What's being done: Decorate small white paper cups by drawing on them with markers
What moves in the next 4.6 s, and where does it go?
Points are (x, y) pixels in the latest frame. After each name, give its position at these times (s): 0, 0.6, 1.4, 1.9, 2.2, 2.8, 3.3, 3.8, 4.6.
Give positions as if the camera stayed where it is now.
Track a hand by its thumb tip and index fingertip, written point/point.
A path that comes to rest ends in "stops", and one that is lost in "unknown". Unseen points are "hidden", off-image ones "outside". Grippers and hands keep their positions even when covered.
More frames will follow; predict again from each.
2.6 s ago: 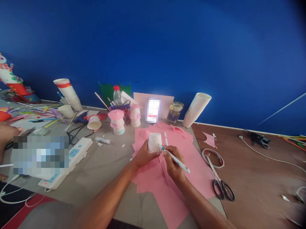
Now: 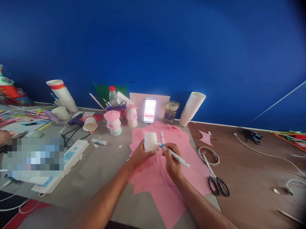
white marker with blue band: (175, 155) (172, 158) (169, 159) (170, 158) (171, 157) (175, 152) (176, 152) (173, 155) (176, 154)
right hand: (165, 148)/(164, 148) (162, 150)/(161, 149) (160, 151)/(159, 148) (161, 150)/(160, 148) (162, 150)/(161, 149) (166, 146)/(165, 148) (167, 145)/(165, 146) (164, 149)/(162, 149) (166, 147)/(165, 149)

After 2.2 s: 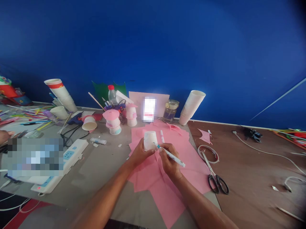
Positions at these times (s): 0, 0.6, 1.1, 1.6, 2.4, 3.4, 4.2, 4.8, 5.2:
white marker with blue band: (171, 155) (175, 151) (175, 151) (172, 154) (175, 152) stops
right hand: (162, 148)/(161, 148) (166, 144)/(164, 146) (166, 144)/(165, 145) (163, 148)/(161, 148) (166, 146)/(164, 148) (167, 144)/(165, 146) (166, 145)/(164, 145) (166, 145)/(164, 146) (172, 141)/(169, 136)

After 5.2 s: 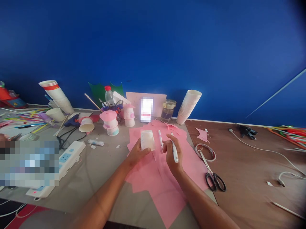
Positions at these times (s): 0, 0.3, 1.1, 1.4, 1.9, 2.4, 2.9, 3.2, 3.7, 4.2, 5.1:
white marker with blue band: (175, 151) (169, 145) (164, 144) (164, 144) (167, 148) (162, 148) (162, 147) (168, 143) (169, 142) (160, 160) (166, 159)
white marker with pink band: (161, 139) (161, 139) (161, 139) (161, 139) (161, 139) (161, 139) (161, 139) (161, 139) (165, 133) (148, 144) (143, 164)
translucent cap of the pink marker: (159, 132) (159, 132) (159, 132) (159, 132) (159, 132) (159, 132) (159, 132) (159, 132) (164, 128) (143, 133) (150, 148)
left hand: (152, 147)/(149, 140) (149, 146)/(147, 141) (148, 146)/(148, 142) (148, 147)/(148, 138) (148, 145)/(148, 137) (149, 144)/(149, 138) (147, 148)/(147, 139) (141, 146)/(143, 139) (138, 149)/(144, 144) (140, 144)/(143, 141) (151, 151)/(154, 160)
right hand: (169, 140)/(166, 135) (164, 142)/(166, 135) (162, 147)/(162, 139) (164, 148)/(162, 139) (159, 145)/(160, 139) (153, 150)/(157, 138) (157, 147)/(158, 137) (164, 144)/(165, 137) (166, 143)/(165, 137) (154, 156)/(152, 150) (159, 151)/(159, 145)

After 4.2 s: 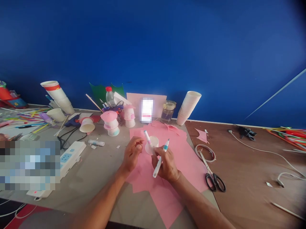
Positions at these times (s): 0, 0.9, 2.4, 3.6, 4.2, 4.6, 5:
white marker with blue band: (160, 161) (166, 160) (165, 160) (168, 143) (174, 142) (176, 142) (176, 145)
white marker with pink band: (150, 143) (144, 163) (143, 168) (150, 171) (130, 143) (134, 150) (135, 149)
translucent cap of the pink marker: (146, 133) (152, 148) (156, 158) hidden hidden (165, 145) (165, 145)
left hand: (140, 144)/(144, 142) (151, 151)/(154, 160) (155, 158)/(152, 170) (148, 156)/(150, 161) (126, 132)/(128, 135) (133, 154)/(137, 153) (135, 150)/(136, 151)
right hand: (154, 156)/(152, 151) (160, 152)/(160, 146) (159, 151)/(157, 153) (168, 146)/(164, 140) (172, 144)/(170, 137) (174, 142)/(172, 136) (174, 140)/(174, 135)

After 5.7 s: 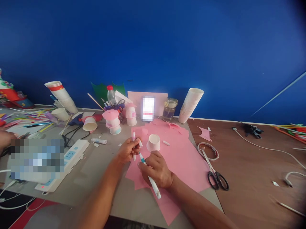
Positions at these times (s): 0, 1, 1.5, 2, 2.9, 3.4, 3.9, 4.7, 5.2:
small white paper cup: (153, 142) (153, 142) (153, 142) (153, 142) (153, 142) (153, 142) (153, 142) (152, 143) (147, 140)
white marker with blue band: (151, 178) (153, 172) (153, 172) (156, 170) (173, 141) (175, 144) stops
white marker with pink band: (134, 146) (138, 148) (140, 146) (141, 145) (141, 147) (144, 151) (146, 156) (166, 140) (170, 143)
translucent cap of the blue marker: (140, 144) (144, 149) (145, 150) (147, 149) (173, 128) (176, 136) stops
left hand: (140, 139)/(141, 142) (145, 144)/(146, 148) (147, 144)/(147, 148) (148, 143)/(147, 149) (143, 142)/(145, 139) (142, 142)/(149, 147) (142, 145)/(153, 146) (153, 151)/(148, 135) (151, 148)/(147, 134)
right hand: (143, 167)/(140, 167) (148, 161)/(143, 161) (149, 158)/(148, 163) (149, 156)/(146, 160) (172, 140)/(169, 133) (174, 140)/(169, 134) (150, 158)/(140, 152) (162, 144)/(160, 136) (167, 144)/(165, 136)

